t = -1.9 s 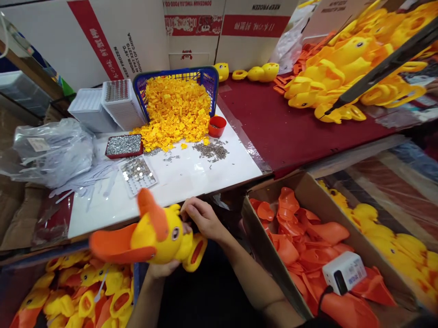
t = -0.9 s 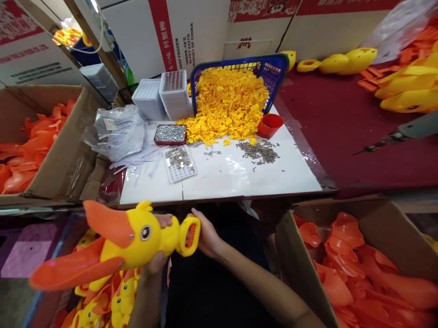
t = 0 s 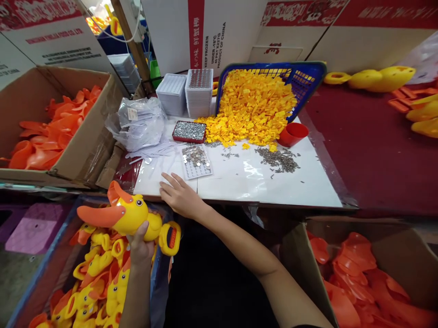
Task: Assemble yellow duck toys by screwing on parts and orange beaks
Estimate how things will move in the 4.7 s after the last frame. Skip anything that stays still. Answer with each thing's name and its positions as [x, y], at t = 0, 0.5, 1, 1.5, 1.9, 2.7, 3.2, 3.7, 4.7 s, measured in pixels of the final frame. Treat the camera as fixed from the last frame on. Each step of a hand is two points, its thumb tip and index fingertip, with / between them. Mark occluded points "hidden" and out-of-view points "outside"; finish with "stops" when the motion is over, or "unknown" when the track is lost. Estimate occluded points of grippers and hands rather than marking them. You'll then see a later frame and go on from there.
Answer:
yellow duck toy with orange beak: [133, 216] [144, 211] [144, 210] [140, 212] [143, 209] [246, 170] [269, 175] [266, 176] [257, 176]
white plastic pull-tab strip: hidden hidden hidden hidden hidden [268, 185] [274, 193] [270, 204] [300, 187]
left hand: [147, 219]/[139, 210] [160, 213]/[145, 204] [161, 212]/[146, 202] [157, 213]/[143, 205] [157, 210]/[139, 202] [258, 182]/[235, 156] [272, 196]/[264, 181] [272, 207]/[264, 194] [259, 204]/[271, 188]
right hand: [163, 196]/[161, 192] [166, 197]/[161, 191] [162, 196]/[160, 191] [164, 197]/[163, 192] [173, 197]/[168, 196] [324, 191]/[309, 196] [302, 189]/[300, 198] [296, 201]/[294, 184] [296, 181]/[292, 177]

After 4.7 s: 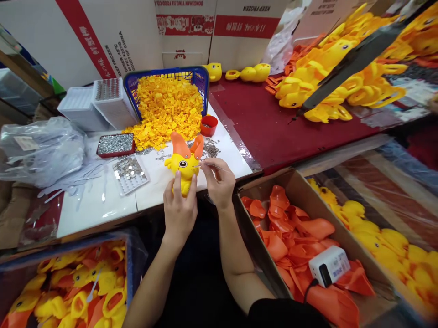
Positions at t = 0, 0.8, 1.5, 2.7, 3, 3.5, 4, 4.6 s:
yellow duck toy with orange beak: [183, 169] [180, 172] [174, 173] [177, 173] [181, 171] [179, 169] [178, 168] [182, 173]
white plastic pull-tab strip: [207, 169] [214, 181] [201, 201] [193, 185] [185, 191] [167, 175] [165, 175] [174, 175]
left hand: [192, 193]/[195, 176] [190, 193]/[188, 178] [188, 194]/[186, 182] [190, 194]/[177, 180] [189, 194]/[185, 187] [184, 195]/[188, 202] [183, 196]/[188, 201] [144, 210]/[147, 222]
right hand: [203, 165]/[201, 163] [196, 172]/[192, 171] [186, 184]/[180, 179] [190, 173]/[182, 173] [187, 170]/[191, 169] [182, 165]/[197, 147] [181, 163]/[198, 145] [186, 165]/[192, 150]

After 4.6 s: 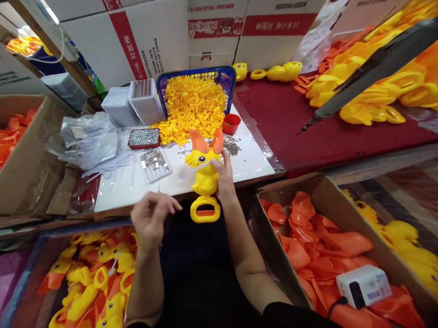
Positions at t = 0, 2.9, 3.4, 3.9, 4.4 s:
left hand: [172, 194]/[173, 206] [151, 207]/[149, 207] [144, 185]/[142, 198] unknown
right hand: [210, 159]/[215, 147] [224, 155]/[220, 161] unknown

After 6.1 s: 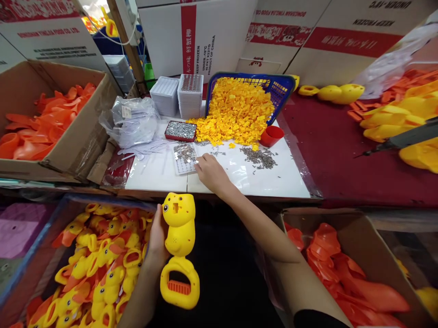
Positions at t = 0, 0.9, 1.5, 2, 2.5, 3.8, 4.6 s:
yellow duck body without beak: [179, 239] [171, 248] [174, 246] [174, 251] [174, 248] [192, 245] [224, 200]
left hand: [161, 202]/[175, 204] [160, 205]/[187, 211] [171, 201]/[186, 205] [174, 207]/[188, 211] [174, 204]/[190, 215] [189, 210]/[185, 200] [210, 176]/[206, 191]
right hand: [197, 165]/[195, 164] [200, 166]/[190, 167] [194, 207]/[186, 208] [197, 214]/[194, 215] [198, 168]/[193, 167] [205, 212]/[205, 218] [235, 181]/[232, 169]

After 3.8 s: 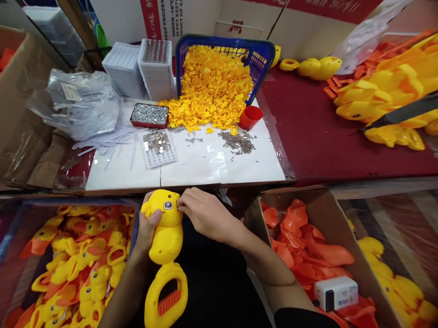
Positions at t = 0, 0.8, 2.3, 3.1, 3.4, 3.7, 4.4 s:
yellow duck body without beak: [166, 244] [198, 192] [189, 191] [205, 192] [207, 191] [206, 192] [200, 191]
small yellow battery cover: hidden hidden [217, 168] [208, 169] [208, 169] [206, 170] hidden
left hand: [160, 208]/[158, 195] [181, 167]/[179, 184] [170, 162]/[171, 178] [204, 175]/[202, 159] [205, 178]/[204, 158] [206, 180]/[205, 158] [194, 175]/[196, 160]
right hand: [179, 207]/[180, 213] [209, 170]/[206, 156] [217, 168]/[212, 167] [208, 168]/[204, 164] [207, 174]/[203, 169] [206, 171]/[204, 170] [209, 164]/[197, 157]

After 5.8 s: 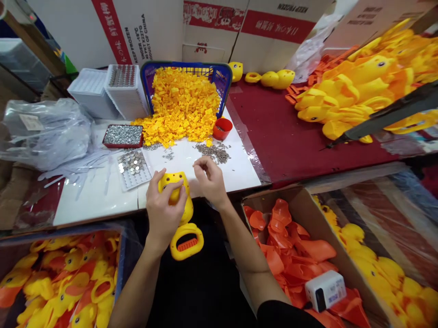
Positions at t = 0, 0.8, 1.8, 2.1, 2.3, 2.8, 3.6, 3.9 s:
yellow duck body without beak: [181, 210] [184, 214] [208, 207] stops
grey electric screwdriver: [400, 109] [400, 109] [398, 101] [373, 109] [348, 114] [348, 120] [334, 123] [328, 126]
left hand: [181, 186]/[181, 183] [182, 190]/[186, 189] [214, 180]/[214, 183] [215, 179]/[215, 183] [214, 179]/[214, 182] [214, 179]/[215, 181] [216, 179]/[212, 176] [216, 181]/[212, 177]
right hand: [194, 165]/[191, 170] [188, 192]/[182, 187] [332, 116]/[283, 125] [298, 127]/[260, 136] [288, 129]/[260, 136] [287, 121]/[253, 137] [285, 128]/[252, 138] [267, 142]/[255, 146]

